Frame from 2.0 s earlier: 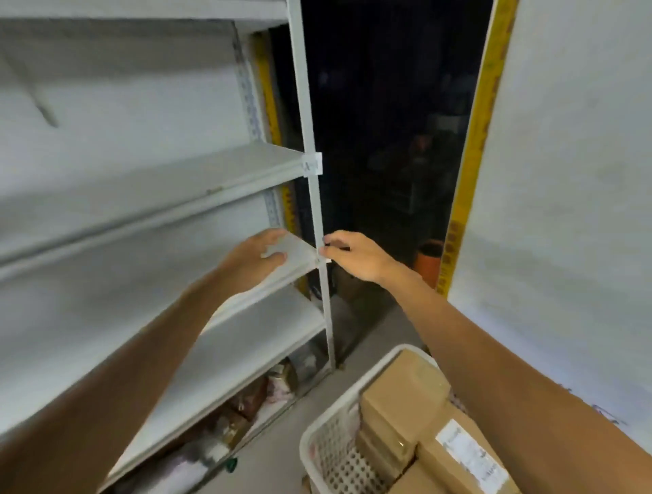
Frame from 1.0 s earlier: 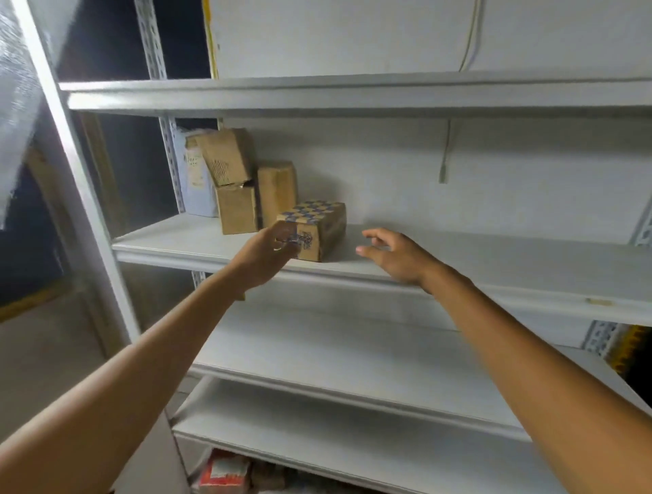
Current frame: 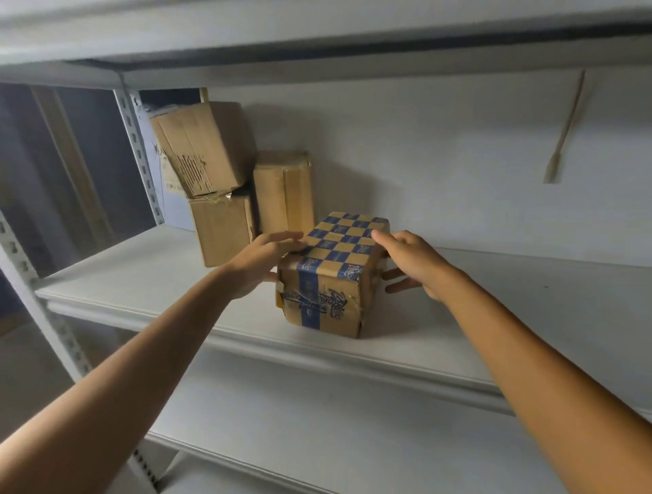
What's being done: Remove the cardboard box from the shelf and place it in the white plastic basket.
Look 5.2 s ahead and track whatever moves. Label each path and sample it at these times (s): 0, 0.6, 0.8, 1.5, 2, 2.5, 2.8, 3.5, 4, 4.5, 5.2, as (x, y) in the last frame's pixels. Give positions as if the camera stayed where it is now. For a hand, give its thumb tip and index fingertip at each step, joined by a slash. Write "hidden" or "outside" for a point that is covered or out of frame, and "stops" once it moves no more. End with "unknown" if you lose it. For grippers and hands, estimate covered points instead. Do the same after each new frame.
blue checkered cardboard box: (334, 273) (338, 261) (348, 265) outside hidden hidden hidden hidden hidden hidden hidden
left hand: (306, 244)/(309, 238) (315, 238)/(321, 233) (323, 237)/(332, 234) outside unknown
right hand: (371, 229)/(375, 244) (369, 234)/(373, 244) (383, 232)/(384, 243) outside unknown

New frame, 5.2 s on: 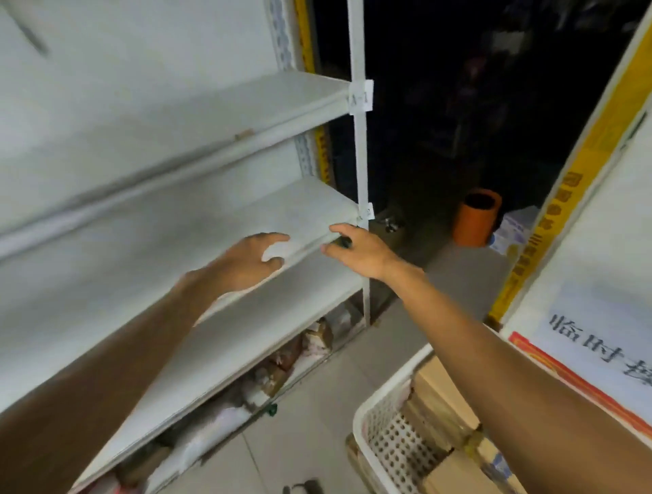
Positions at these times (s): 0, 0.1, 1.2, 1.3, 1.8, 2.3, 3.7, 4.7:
left hand: (280, 260)/(288, 237) (223, 250)/(225, 223) outside outside outside outside outside outside
right hand: (320, 245)/(328, 227) (268, 233)/(277, 213) outside outside outside outside outside outside

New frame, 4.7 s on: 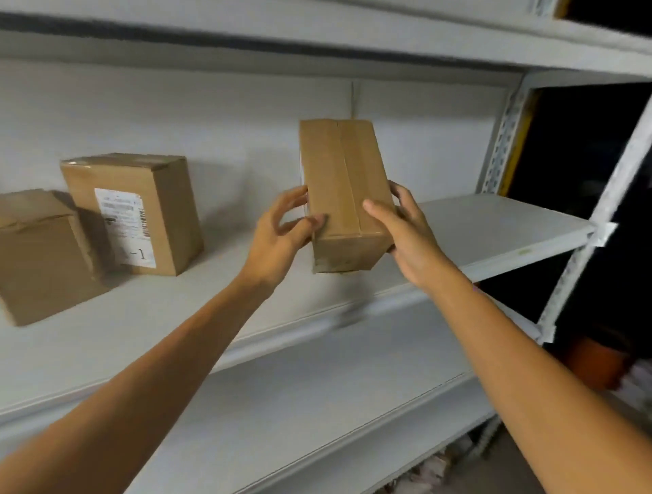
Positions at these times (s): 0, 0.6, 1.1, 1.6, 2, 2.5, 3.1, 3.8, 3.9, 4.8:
long brown cardboard box with scuffed end: (344, 194) outside outside outside outside outside outside outside outside hidden
left hand: (321, 210)/(309, 188) outside outside outside outside outside outside outside outside outside/(631, 334)
right hand: (364, 202)/(373, 181) outside outside outside unknown

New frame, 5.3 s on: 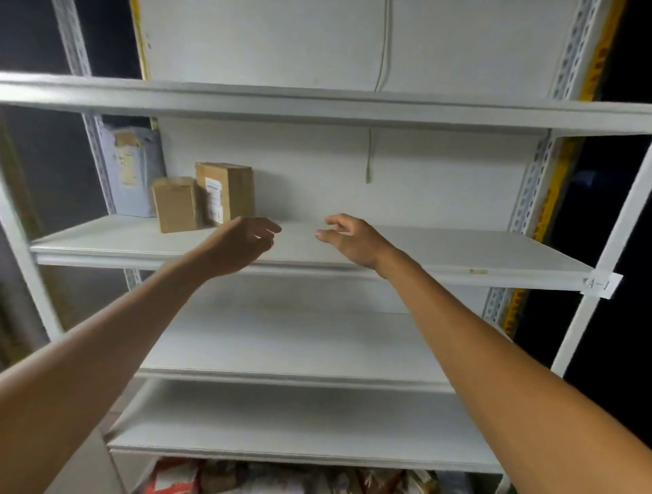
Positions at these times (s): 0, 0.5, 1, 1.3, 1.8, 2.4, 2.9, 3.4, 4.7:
cardboard box with white A-1 label: (225, 194) (225, 194) (225, 194) (225, 194) (230, 194) (259, 199) (266, 200) (326, 202) outside
left hand: (269, 239)/(280, 231) (206, 220)/(214, 210) (197, 192)/(202, 181) (203, 181)/(205, 160) (225, 176)/(224, 159) (249, 192)/(240, 181) (250, 206)/(243, 186) (305, 209)/(308, 187) outside
right hand: (314, 232)/(323, 222) (255, 215)/(262, 204) (238, 196)/(243, 188) (232, 182)/(245, 169) (232, 179)/(249, 163) (266, 186)/(278, 181) (277, 204)/(285, 193) (328, 210)/(345, 198) outside

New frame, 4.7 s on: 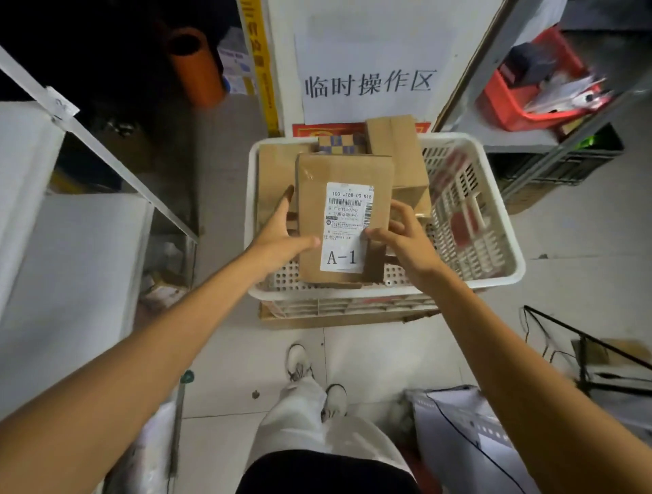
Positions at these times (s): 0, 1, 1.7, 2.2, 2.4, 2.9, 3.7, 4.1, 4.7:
cardboard box with white A-1 label: (343, 219) (425, 244) (411, 262) (403, 261) (397, 252) (402, 251) stops
left hand: (326, 240)/(293, 188) (417, 242)/(396, 232) (400, 265)/(390, 244) (387, 264)/(385, 240) (383, 258)/(372, 231) (391, 243)/(391, 225) outside unknown
right hand: (366, 238)/(378, 209) (445, 245)/(443, 241) (421, 263)/(427, 260) (415, 262)/(425, 257) (410, 251)/(417, 247) (408, 236)/(414, 225) (26, 79)/(30, 27) unknown

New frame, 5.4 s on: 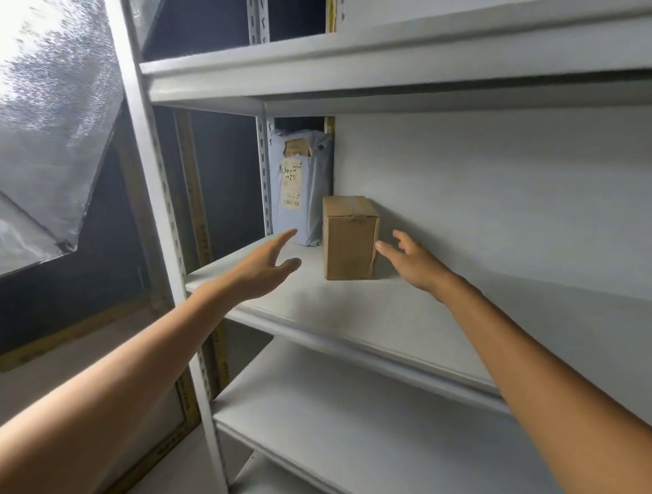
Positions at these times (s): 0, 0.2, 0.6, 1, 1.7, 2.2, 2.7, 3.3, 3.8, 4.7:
small taped brown cardboard box: (350, 237) (350, 237) (354, 244) (363, 246) (390, 235) (477, 238) outside hidden hidden hidden
left hand: (304, 257)/(299, 226) (318, 223)/(315, 207) (333, 201)/(333, 196) (329, 205)/(329, 194) (364, 247)/(361, 212) (458, 254)/(442, 202) outside unknown
right hand: (376, 239)/(391, 226) (376, 213)/(384, 211) (369, 200)/(360, 213) (368, 209)/(362, 216) (391, 255)/(408, 244) (469, 255)/(503, 247) outside unknown

